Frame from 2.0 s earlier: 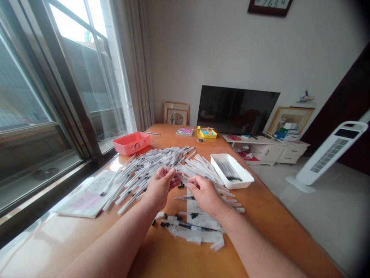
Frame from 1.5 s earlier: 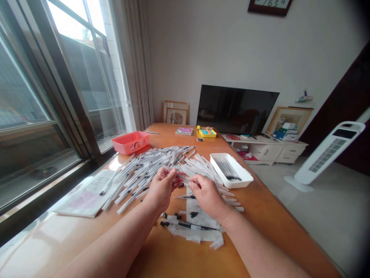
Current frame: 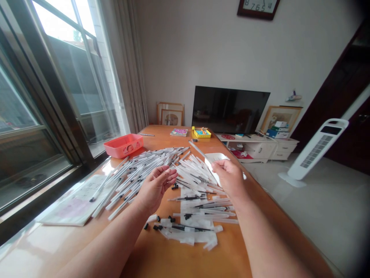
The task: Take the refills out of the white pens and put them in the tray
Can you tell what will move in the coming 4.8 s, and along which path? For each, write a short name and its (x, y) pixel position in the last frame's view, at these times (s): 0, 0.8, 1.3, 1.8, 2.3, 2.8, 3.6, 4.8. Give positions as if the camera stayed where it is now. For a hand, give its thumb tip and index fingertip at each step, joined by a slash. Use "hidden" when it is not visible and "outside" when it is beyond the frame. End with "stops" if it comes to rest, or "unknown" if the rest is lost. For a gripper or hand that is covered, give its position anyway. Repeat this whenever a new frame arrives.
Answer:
white translucent pen: (202, 154) (227, 165) (228, 163) (238, 161) (225, 167) (228, 162) (225, 165) (184, 169)
left hand: (171, 170)/(169, 168) (170, 171)/(168, 169) (169, 170)/(168, 170) (172, 172)/(169, 172) (174, 173)/(171, 174) (175, 174)/(172, 176) (174, 175)/(173, 176) (175, 173)/(176, 170)
right hand: (214, 164)/(213, 165) (235, 172)/(233, 171) (234, 168)/(234, 168) (244, 164)/(241, 160) (230, 175)/(232, 174) (235, 167)/(234, 164) (231, 173)/(233, 169) (197, 181)/(196, 185)

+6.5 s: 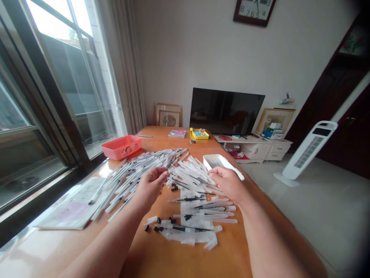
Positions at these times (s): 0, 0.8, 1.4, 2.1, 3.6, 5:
thin black-ink refill: hidden (200, 179) (199, 179) (200, 182) (208, 170) (197, 189)
bunch of loose pen parts: (187, 230) (187, 230) (187, 230) (187, 230) (193, 196) (177, 198)
left hand: (171, 172)/(170, 172) (176, 195)/(178, 199) (172, 195)/(176, 198) (186, 187)/(185, 188) (202, 211)/(212, 203) (182, 183)/(187, 181)
right hand: (212, 175)/(209, 177) (209, 183)/(208, 185) (205, 183)/(204, 187) (201, 183)/(197, 183) (210, 173)/(206, 172) (196, 188)/(190, 187)

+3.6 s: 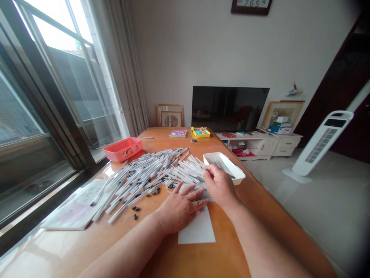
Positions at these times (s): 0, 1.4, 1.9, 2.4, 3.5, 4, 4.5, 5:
thin black-ink refill: (206, 170) (195, 189) (141, 235) (144, 217) (156, 192) (183, 159) (197, 162) (201, 162)
bunch of loose pen parts: (190, 197) (172, 199) (164, 206) (160, 203) (168, 186) (184, 185) stops
left hand: (199, 212)/(210, 203) (179, 183)/(185, 181) (138, 159)/(143, 160) (131, 159)/(137, 161) (137, 161)/(142, 163) (157, 167)/(157, 166) (171, 188)/(178, 182) (173, 180)/(178, 178)
right hand: (206, 172)/(204, 172) (193, 189)/(188, 187) (155, 257)/(139, 262) (153, 234)/(139, 238) (162, 202)/(152, 203) (185, 163)/(183, 161) (200, 162)/(198, 160) (201, 160)/(198, 157)

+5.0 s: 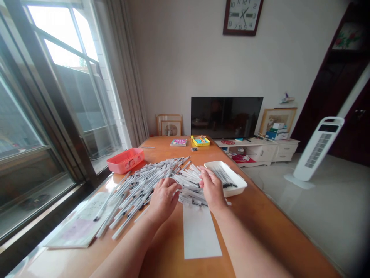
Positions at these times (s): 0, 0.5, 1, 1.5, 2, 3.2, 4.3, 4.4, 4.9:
thin black-ink refill: (203, 172) (197, 174) (194, 175) (201, 174) (198, 174) hidden hidden hidden hidden
translucent pen barrel: hidden hidden hidden (186, 186) (186, 193) (183, 194) (173, 188) (179, 195) (185, 194)
left hand: (177, 192)/(182, 189) (164, 178)/(157, 175) (164, 180)/(157, 178) (182, 193)/(181, 191) (186, 199)/(188, 200) (171, 187)/(172, 188) (174, 189)/(175, 188) (172, 191)/(173, 187) (166, 202)/(167, 200)
right hand: (204, 170)/(200, 167) (203, 170)/(203, 168) (202, 170)/(203, 169) (198, 172)/(199, 168) (196, 175)/(200, 164) (206, 204)/(202, 204) unknown

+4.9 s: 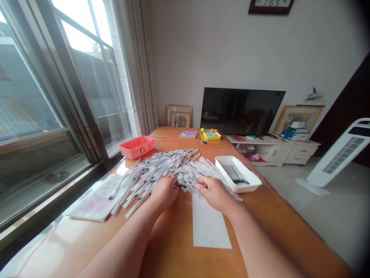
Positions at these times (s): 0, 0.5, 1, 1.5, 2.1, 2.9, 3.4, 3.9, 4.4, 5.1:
translucent pen barrel: (197, 184) (196, 185) (193, 185) (193, 185) (193, 185) (192, 185) (191, 182) (188, 181) stops
small black pen tip: hidden (174, 180) (173, 171) (174, 171) (174, 172) (175, 172) (173, 169) stops
left hand: (176, 189)/(178, 188) (177, 182)/(175, 183) (175, 172)/(175, 171) (175, 172)/(177, 171) (176, 173)/(177, 172) (177, 174)/(178, 174) (173, 169)/(175, 170) (174, 170)/(172, 165) (171, 166)/(170, 164) (171, 166)/(172, 170)
right hand: (198, 186)/(200, 191) (199, 186)/(201, 192) (197, 188)/(195, 193) (197, 189)/(192, 189) (197, 189)/(191, 189) (197, 189)/(192, 192) (195, 185)/(194, 186) (193, 184)/(192, 188) (190, 183)/(190, 190) (190, 182)/(189, 190)

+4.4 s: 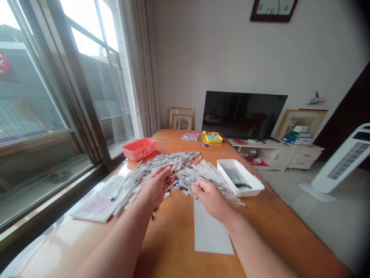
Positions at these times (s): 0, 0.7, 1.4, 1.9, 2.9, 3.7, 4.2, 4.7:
translucent pen barrel: (190, 185) (190, 185) (190, 186) (190, 186) (188, 186) (191, 192) (202, 181) (204, 182)
small black pen tip: (172, 169) (173, 170) (176, 172) (176, 172) (176, 171) (179, 174) hidden hidden
left hand: (173, 168)/(173, 167) (174, 169)/(174, 173) (176, 170)/(177, 172) (177, 171)/(177, 172) (174, 169)/(175, 167) (179, 171)/(181, 173) (179, 186)/(179, 186) (175, 189)/(178, 190)
right hand: (193, 186)/(193, 193) (192, 185)/(191, 193) (193, 185)/(192, 195) (193, 184)/(194, 196) (192, 188)/(190, 196) (191, 189)/(187, 196) (201, 178)/(198, 181) (203, 177)/(201, 181)

